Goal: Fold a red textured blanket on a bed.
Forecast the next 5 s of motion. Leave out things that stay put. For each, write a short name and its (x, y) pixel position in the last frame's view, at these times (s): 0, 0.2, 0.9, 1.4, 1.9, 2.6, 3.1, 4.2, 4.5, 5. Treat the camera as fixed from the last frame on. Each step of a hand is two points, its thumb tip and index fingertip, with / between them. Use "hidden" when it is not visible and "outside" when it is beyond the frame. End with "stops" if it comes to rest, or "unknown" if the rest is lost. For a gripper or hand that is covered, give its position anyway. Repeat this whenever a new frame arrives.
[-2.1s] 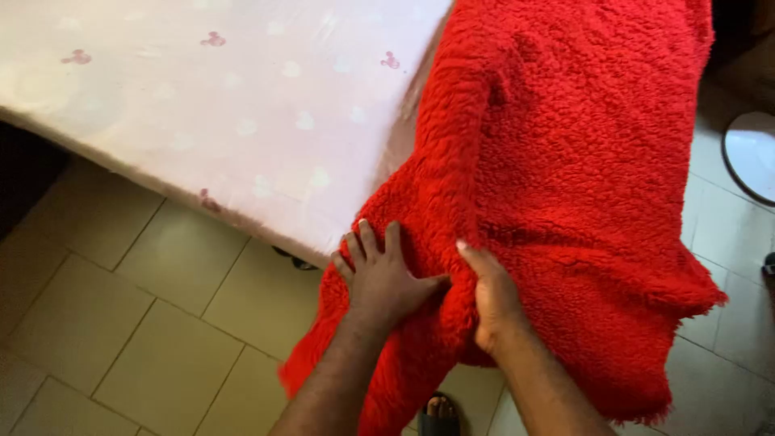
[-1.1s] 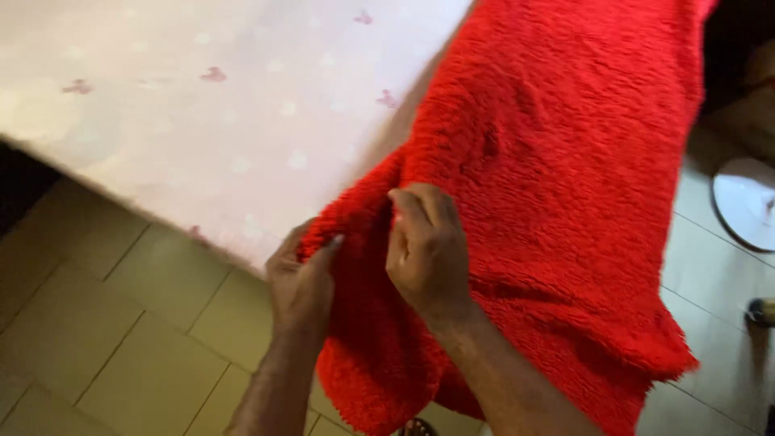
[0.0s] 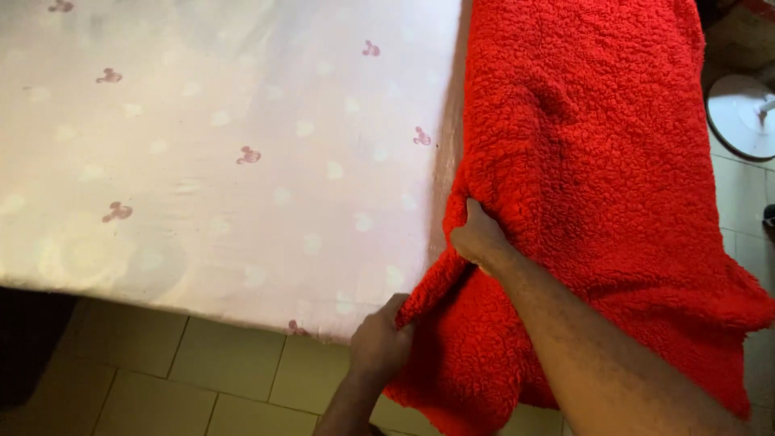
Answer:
red textured blanket: (587, 194) (590, 181) (594, 126) (585, 106) (593, 106) (550, 64) (559, 71) (530, 107) (527, 121) (542, 167)
left hand: (413, 322)/(411, 299) (406, 326)/(408, 300) (441, 204)/(447, 211) (466, 145)/(469, 158) (443, 135)/(436, 124) (387, 127)/(388, 112) (419, 33)/(430, 55) (386, 189)/(390, 202) (393, 246)/(402, 251) (375, 254)/(383, 256)
right hand: (462, 237)/(473, 201) (448, 226)/(468, 198) (462, 202)/(481, 176) (465, 202)/(458, 188) (510, 162)/(502, 169) (397, 95)/(410, 105) (404, 82)/(411, 77) (415, 170)/(432, 151) (427, 201)/(441, 176) (454, 247)/(463, 218)

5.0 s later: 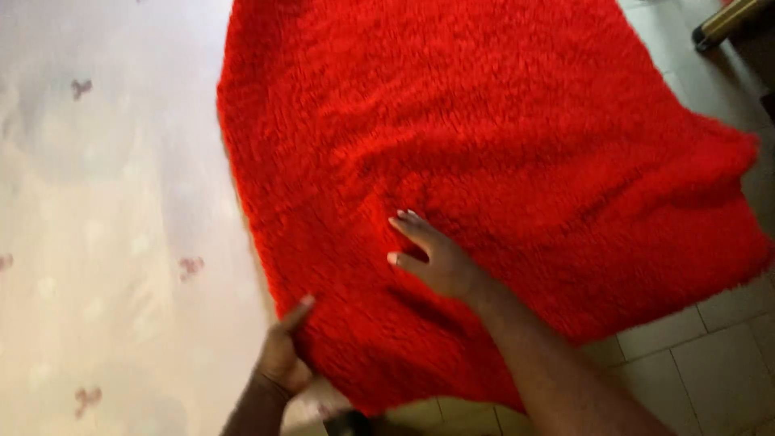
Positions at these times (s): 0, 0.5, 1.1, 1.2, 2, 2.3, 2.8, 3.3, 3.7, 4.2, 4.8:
red textured blanket: (454, 133) (443, 157) (447, 181) (443, 181) (438, 193) (410, 190) (404, 179) (421, 167) (425, 154) (392, 20) (392, 20)
left hand: (310, 299)/(327, 289) (365, 431)/(360, 393) outside outside (478, 368)/(461, 319) (541, 301)/(525, 258) (589, 244)/(578, 207) (592, 239)/(581, 201) (592, 231)/(580, 196) (595, 266)/(581, 227) outside
right hand: (392, 258)/(393, 218) (455, 388)/(451, 314) (423, 415)/(430, 358) (426, 416)/(431, 353) (531, 332)/(545, 290) (582, 254)/(596, 216) (612, 195)/(645, 164) (614, 197)/(659, 164) (624, 192)/(665, 159) (644, 262)/(678, 225) unknown

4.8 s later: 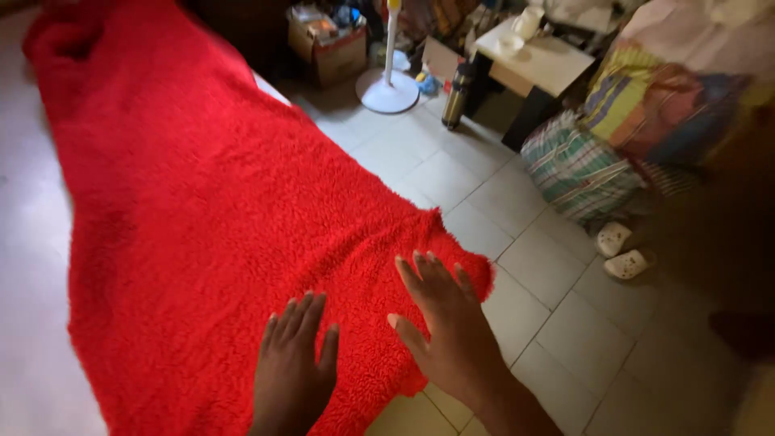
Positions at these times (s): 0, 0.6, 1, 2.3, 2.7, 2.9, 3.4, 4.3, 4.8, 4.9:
left hand: (337, 331)/(320, 299) (293, 432)/(270, 357) outside outside/(737, 152) (762, 113)/(717, 62) (688, 34)/outside outside outside outside outside
right hand: (391, 322)/(401, 260) outside/(446, 351) outside outside outside outside outside outside outside outside

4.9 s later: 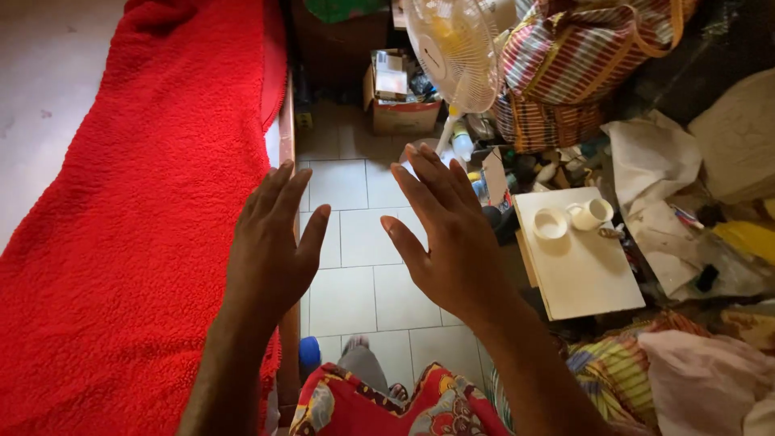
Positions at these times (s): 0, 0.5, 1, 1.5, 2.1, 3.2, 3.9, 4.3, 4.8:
left hand: (326, 212)/(306, 172) (282, 116)/(265, 84) (216, 30)/(199, 4) outside outside outside outside outside outside
right hand: (387, 221)/(398, 166) (314, 115)/(319, 64) (252, 20)/outside outside outside outside outside outside outside

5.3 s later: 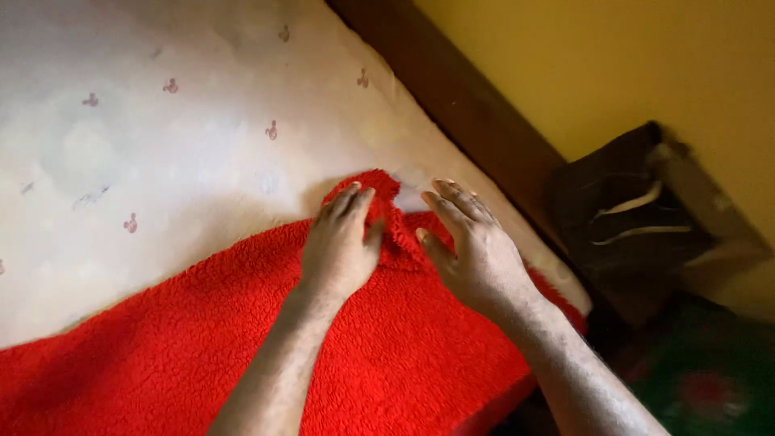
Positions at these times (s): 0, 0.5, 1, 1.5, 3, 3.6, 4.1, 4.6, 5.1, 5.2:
red textured blanket: (212, 357) (263, 325) (283, 324) (278, 331) (301, 331) (284, 301) (282, 296) (272, 265) outside outside
left hand: (377, 227)/(364, 188) (376, 229)/(371, 193) (369, 227)/(358, 211) (347, 256)/(352, 242) (292, 281)/(283, 272) (268, 208)/(244, 194) (231, 214)/(221, 204) (245, 159)/(206, 123) (276, 193)/(251, 161) (271, 203)/(244, 168)
right hand: (420, 237)/(428, 192) (385, 211)/(392, 201) (380, 215)/(399, 210) (366, 215)/(371, 217) (383, 225)/(380, 202) (396, 149)/(384, 133) (401, 155)/(390, 145) (345, 129)/(380, 87) (333, 191)/(345, 148) (330, 202)/(337, 156)

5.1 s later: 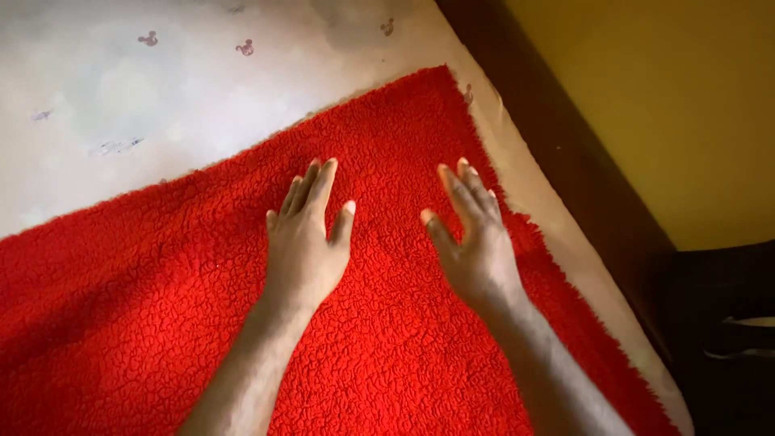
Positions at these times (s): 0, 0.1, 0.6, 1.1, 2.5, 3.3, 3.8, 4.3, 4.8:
left hand: (352, 207)/(329, 161) (347, 219)/(322, 168) (294, 335)/(229, 224) unknown
right hand: (428, 219)/(452, 167) (424, 233)/(446, 176) (428, 358)/(471, 226) unknown

